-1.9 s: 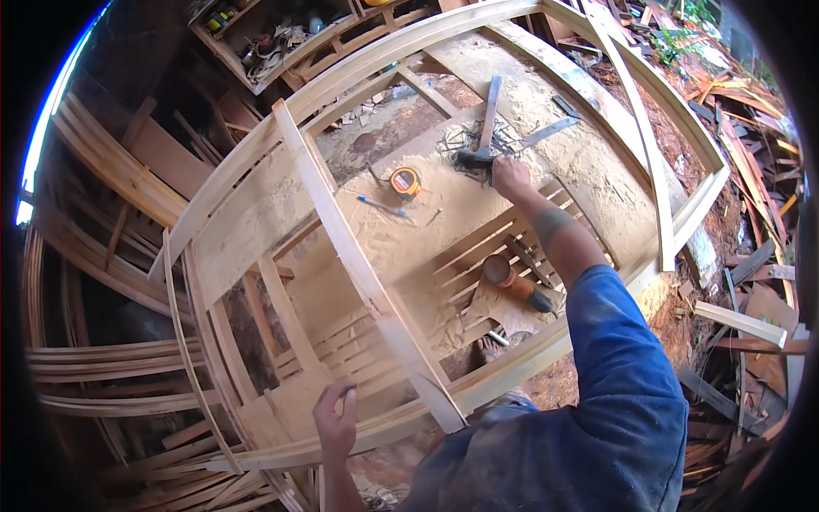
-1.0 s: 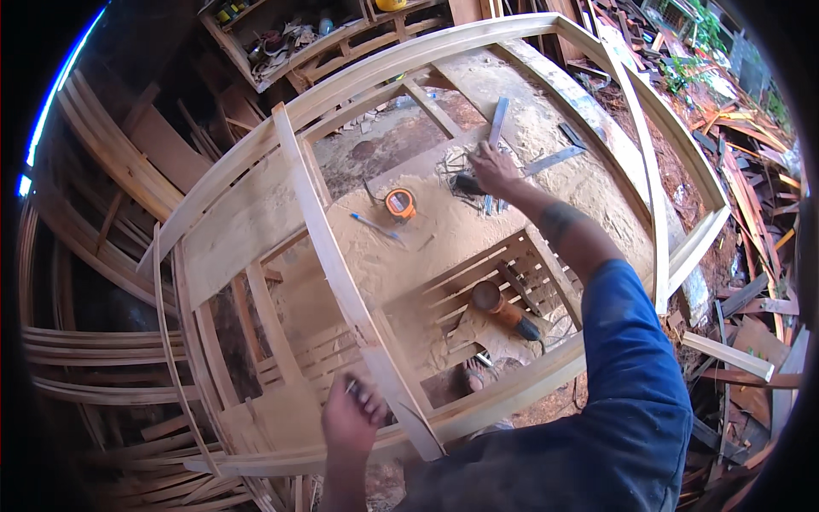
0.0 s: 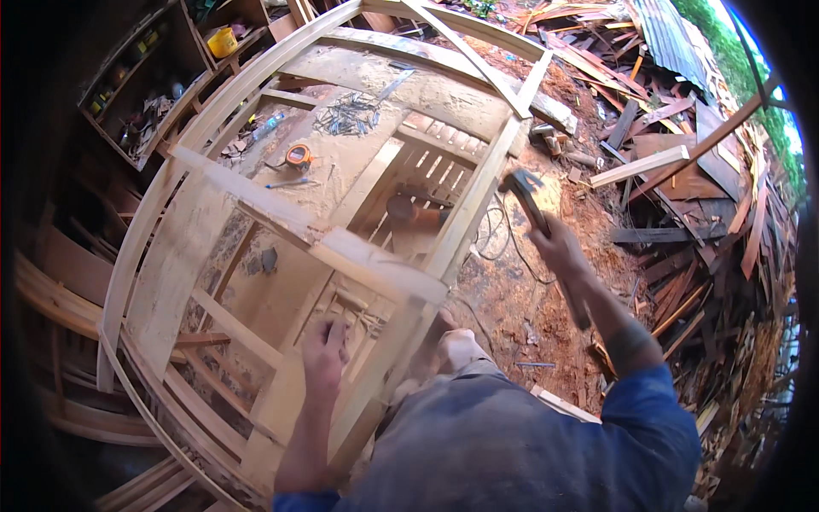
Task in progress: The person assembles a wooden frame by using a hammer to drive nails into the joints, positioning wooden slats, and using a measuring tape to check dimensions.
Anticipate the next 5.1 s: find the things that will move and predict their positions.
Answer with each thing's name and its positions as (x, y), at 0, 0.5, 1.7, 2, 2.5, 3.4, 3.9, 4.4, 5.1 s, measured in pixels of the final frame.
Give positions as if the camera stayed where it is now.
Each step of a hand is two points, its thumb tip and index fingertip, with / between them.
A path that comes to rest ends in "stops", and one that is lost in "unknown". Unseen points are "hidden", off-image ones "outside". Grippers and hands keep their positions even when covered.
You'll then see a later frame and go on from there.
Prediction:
claw hammer with wooden handle: (548, 241) (467, 340) (474, 309) (469, 315) (526, 358) (586, 257) (762, 403) (749, 363) (481, 319)
left hand: (341, 323)/(346, 329) (412, 275)/(411, 269) (417, 281)/(426, 275) (424, 288)/(429, 280) (376, 224)/(381, 223) (386, 219)/(382, 218) (394, 219)/(394, 217) (383, 218)/(388, 217) (393, 221)/(398, 219)
right hand: (531, 231)/(536, 230) (465, 353)/(475, 353) (484, 350)/(497, 350) (473, 355)/(489, 356) (519, 378)/(521, 389) (543, 328)/(551, 330) unknown

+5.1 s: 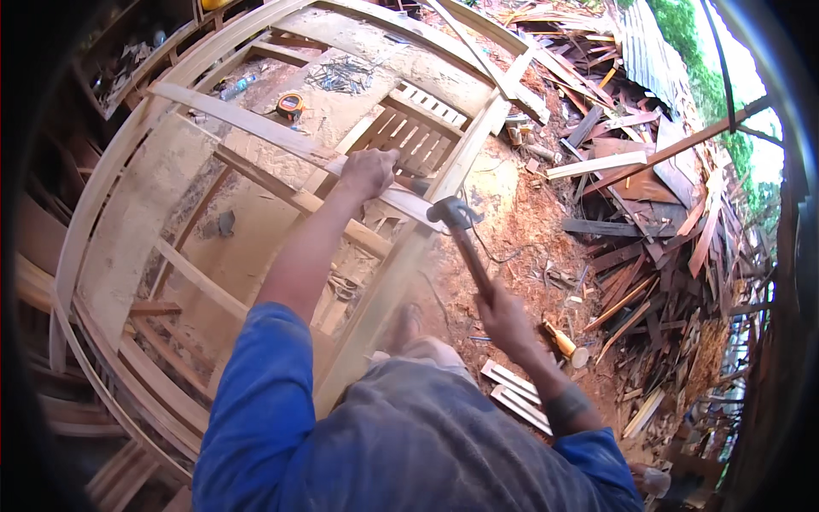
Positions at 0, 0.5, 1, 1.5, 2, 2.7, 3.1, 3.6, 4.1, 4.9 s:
claw hammer with wooden handle: (472, 260) (471, 256) (477, 255) (468, 270) (284, 497) outside outside outside outside outside
left hand: (384, 169)/(387, 169) (383, 165)/(387, 163) (294, 204)/(294, 201) (425, 498)/(428, 490) outside outside outside (69, 376)/(74, 377) (54, 323)/(61, 320) (64, 265)/(68, 255)
right hand: (477, 297)/(485, 286) (480, 290)/(483, 297) (481, 284)/(489, 284) (473, 286)/(478, 292) (304, 502)/(318, 497) outside outside outside outside outside

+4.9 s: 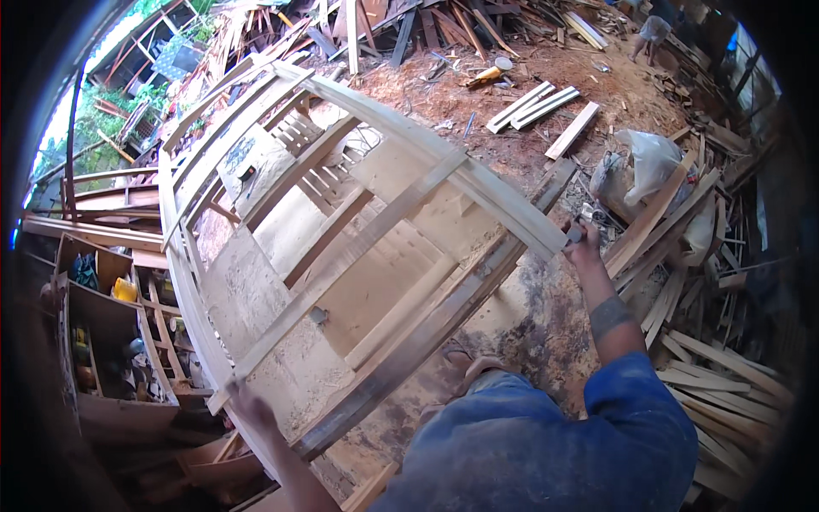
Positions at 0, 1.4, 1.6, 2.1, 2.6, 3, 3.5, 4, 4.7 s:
claw hammer with wooden handle: (576, 236) (648, 274) (619, 238) (614, 219) (625, 178) (628, 156) (692, 121) (679, 140) (620, 178)
thin wooden slat: (339, 265) (392, 327) (388, 321) (383, 324) (375, 334) (374, 338) (362, 326) stops
left hand: (237, 393)/(231, 383) (502, 219)/(495, 215) (511, 198)/(506, 197) (508, 208)/(506, 203) (509, 213)/(510, 204) (498, 210)/(502, 205) (463, 210)/(469, 212) stops
right hand: (573, 217)/(570, 220) (612, 294)/(612, 286) (592, 264)/(590, 254) (591, 251)/(590, 245) (613, 214)/(615, 206) (618, 204)/(619, 196) (649, 164)/(643, 171) (661, 160)/(645, 142) (618, 195)/(617, 189)

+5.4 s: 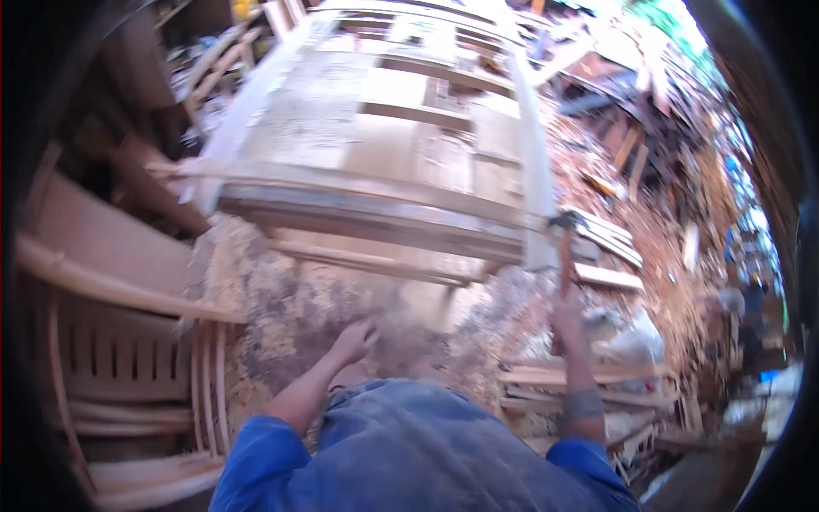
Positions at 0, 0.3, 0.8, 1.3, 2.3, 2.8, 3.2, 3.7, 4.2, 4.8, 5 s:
claw hammer with wooden handle: (566, 269) (555, 268) (366, 111) (290, 102) (309, 77) (317, 75) stops
orange tape measure: (416, 40) (416, 40) (416, 40) (416, 40) (416, 40) (416, 40) (416, 40) (416, 40) (426, 45) outside outside
blue pen: hidden hidden hidden hidden (411, 46) (411, 46) (411, 46) (437, 46) (420, 41) outside outside
left hand: (370, 338)/(364, 335) (215, 433)/(220, 433) unknown
right hand: (554, 291)/(559, 294) (544, 278)/(546, 282) (375, 124)/(378, 132) (300, 117)/(306, 124) (312, 102)/(321, 110) (398, 66)/(399, 73) (412, 65)/(419, 70) (431, 66)/(434, 70) (429, 55)/(437, 60) outside outside

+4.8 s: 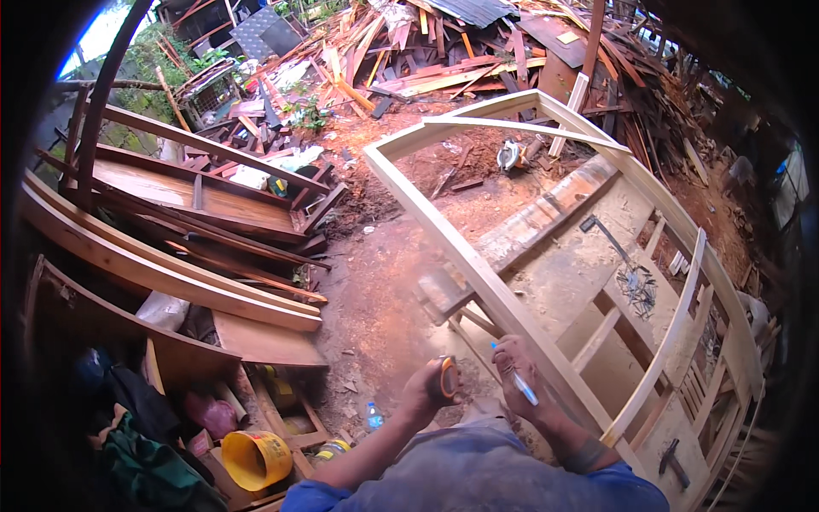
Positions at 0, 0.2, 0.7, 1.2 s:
orange tape measure: (447, 378) (393, 369) (339, 255) (260, 195)
blue pen: (517, 378) (460, 333) (354, 230) (590, 106)
left hand: (444, 365)/(459, 363) (396, 361)/(404, 360) (353, 271)/(352, 252) (275, 257)/(277, 258)
right hand: (492, 362)/(499, 356) (446, 337)/(450, 352) (345, 259)/(352, 263) (593, 121)/(596, 127)

